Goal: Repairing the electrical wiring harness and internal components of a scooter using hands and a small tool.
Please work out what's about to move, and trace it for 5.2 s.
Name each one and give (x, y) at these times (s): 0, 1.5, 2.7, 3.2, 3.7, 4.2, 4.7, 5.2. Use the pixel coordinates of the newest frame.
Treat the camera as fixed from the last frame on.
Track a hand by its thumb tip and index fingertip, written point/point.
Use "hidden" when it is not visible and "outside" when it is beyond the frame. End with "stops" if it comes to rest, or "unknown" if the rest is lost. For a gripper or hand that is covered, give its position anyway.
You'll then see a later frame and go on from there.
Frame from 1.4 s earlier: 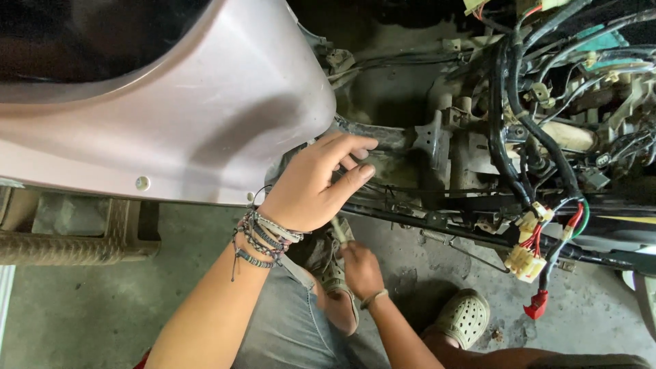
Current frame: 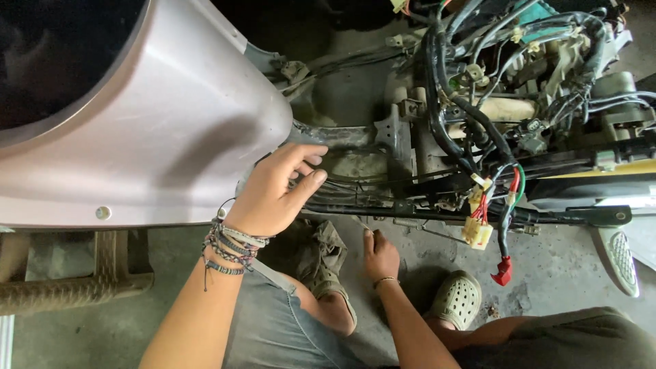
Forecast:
small cream-colored cleaning toothbrush: (363, 225) (371, 234) (359, 226) (363, 236) (363, 239) (362, 233) (362, 232) (311, 233)
left hand: (322, 173)/(328, 151) (317, 175)/(321, 151) (319, 178)/(321, 153) (323, 181)/(325, 153) (322, 183)/(326, 155) (324, 184)/(324, 156) (312, 174)/(316, 146) (280, 169)/(283, 142)
right hand: (366, 232)/(370, 242) (377, 247)/(382, 263) (364, 233)/(368, 245) (369, 246)/(374, 260) (369, 251)/(371, 262) (366, 244)/(372, 257) (366, 242)/(373, 255) (321, 244)/(332, 260)

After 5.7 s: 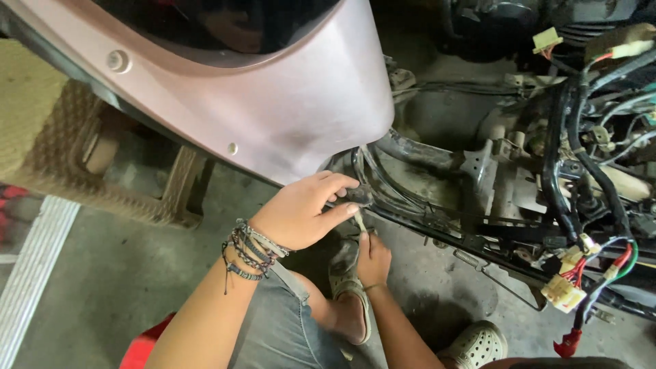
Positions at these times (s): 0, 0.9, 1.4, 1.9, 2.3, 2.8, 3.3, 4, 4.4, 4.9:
small cream-colored cleaning toothbrush: (360, 220) (363, 218) (351, 181) (351, 202) (346, 202) (356, 210) (370, 216) (304, 208) (317, 208) (310, 201)
left hand: (352, 207)/(354, 185) (292, 257)/(288, 234) (329, 200)/(333, 202) (333, 209)/(335, 216) (327, 202)/(331, 218) (319, 203)/(330, 217) (323, 205)/(328, 214) (283, 208)/(293, 207) (282, 211)/(294, 213) (288, 212)/(299, 213)
right hand: (367, 232)/(365, 251) (374, 236)/(375, 245) (365, 198)/(371, 209) (359, 222)/(355, 236) (354, 220)/(353, 236) (364, 223)/(369, 240) (374, 230)/(378, 247) (318, 220)/(332, 238) (329, 221)/(339, 242) (324, 216)/(333, 238)

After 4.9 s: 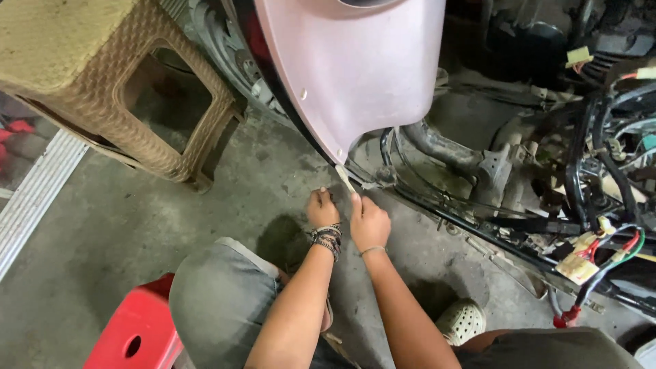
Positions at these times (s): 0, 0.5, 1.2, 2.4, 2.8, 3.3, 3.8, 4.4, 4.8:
small cream-colored cleaning toothbrush: (346, 180) (355, 186) (371, 194) (351, 176) (374, 154) (359, 183) (375, 184) (413, 170) (392, 164)
left hand: (319, 189)/(327, 193) (319, 189)/(329, 200) (318, 187)/(329, 195) (333, 176)/(333, 176) (334, 179)/(335, 177) (334, 184)/(334, 176) (337, 188)/(335, 177) (385, 208)/(391, 191) (393, 221)/(394, 204)
right hand: (358, 196)/(361, 219) (365, 199)/(363, 222) (374, 213)/(360, 225) (372, 175)/(376, 180) (388, 155)/(398, 156) (377, 179)/(388, 178) (388, 184)/(401, 183) (428, 175)/(436, 176) (414, 173)/(411, 169)

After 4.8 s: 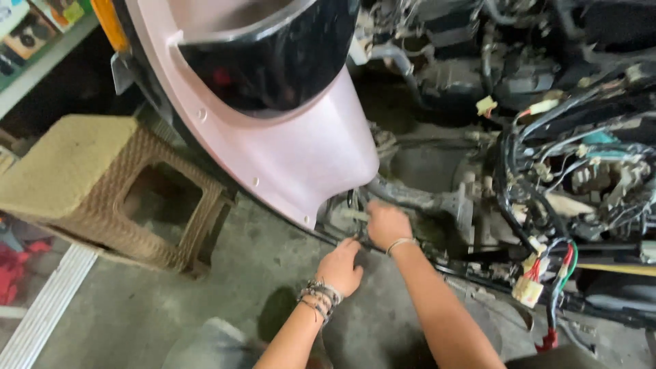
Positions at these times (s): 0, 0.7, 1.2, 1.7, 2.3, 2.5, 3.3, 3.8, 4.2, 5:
small cream-colored cleaning toothbrush: (356, 214) (362, 217) (366, 222) (374, 222) (367, 226) (368, 227) (370, 229) (372, 231) hidden hidden
left hand: (359, 266)/(359, 250) (342, 257)/(348, 254) (340, 263)/(346, 252) (342, 261)/(347, 252) (341, 259)/(345, 254) (341, 260)/(345, 255) (342, 260)/(344, 254) (343, 260)/(345, 253) (342, 263)/(345, 254) (343, 236)/(341, 234)
right hand: (376, 219)/(374, 216) (379, 220)/(376, 221) (382, 230)/(380, 228) (389, 230)/(388, 217) (381, 234)/(379, 221) (372, 237)/(367, 224) (389, 226)/(386, 226) (379, 236)/(378, 233) (398, 226)/(401, 237) (406, 226)/(413, 238)

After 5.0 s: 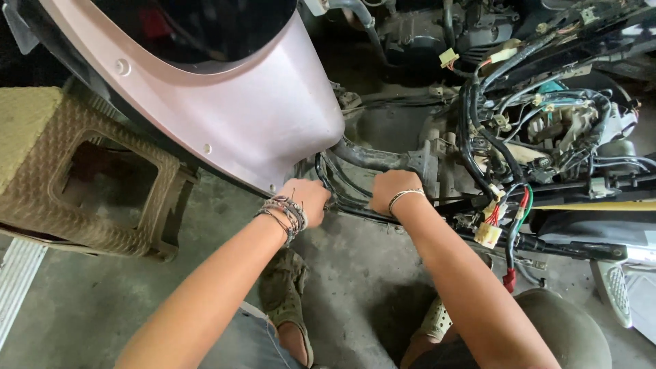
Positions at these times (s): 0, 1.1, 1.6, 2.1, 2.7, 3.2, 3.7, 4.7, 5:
small cream-colored cleaning toothbrush: hidden hidden (384, 171) (376, 171) (366, 172) hidden hidden hidden hidden
left hand: (319, 206)/(317, 205) (324, 224)/(323, 216) (325, 224)/(321, 215) (328, 227)/(320, 216) (329, 226)/(318, 216) (325, 216)/(322, 213) (332, 211)/(311, 208) (329, 206)/(319, 204) (330, 204)/(320, 203)
right hand: (382, 191)/(390, 202) (407, 193)/(412, 202) (401, 178)/(401, 184) (385, 181)/(384, 184) (381, 180)/(383, 181) (379, 164)/(385, 171) (362, 177)/(365, 179) (371, 179)/(375, 182) (370, 185)/(374, 186)

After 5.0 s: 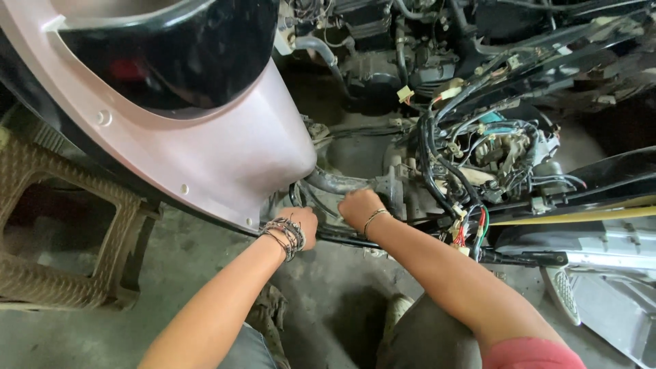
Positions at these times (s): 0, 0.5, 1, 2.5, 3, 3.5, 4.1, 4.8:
small cream-colored cleaning toothbrush: hidden hidden hidden hidden (324, 167) (326, 173) (325, 170) (313, 180)
left hand: (313, 231)/(302, 231) (309, 232)/(299, 230) (307, 232)/(296, 236) (309, 227)/(301, 230) (303, 227)/(299, 229) (298, 232)/(302, 230) (305, 225)/(295, 231) (306, 234)/(298, 232)
right hand: (351, 208)/(354, 209) (357, 210)/(364, 216) (350, 202)/(355, 208) (336, 188)/(341, 193) (334, 180)/(338, 184) (336, 189)/(339, 193) (335, 186)/(332, 184) (332, 194)/(327, 186)

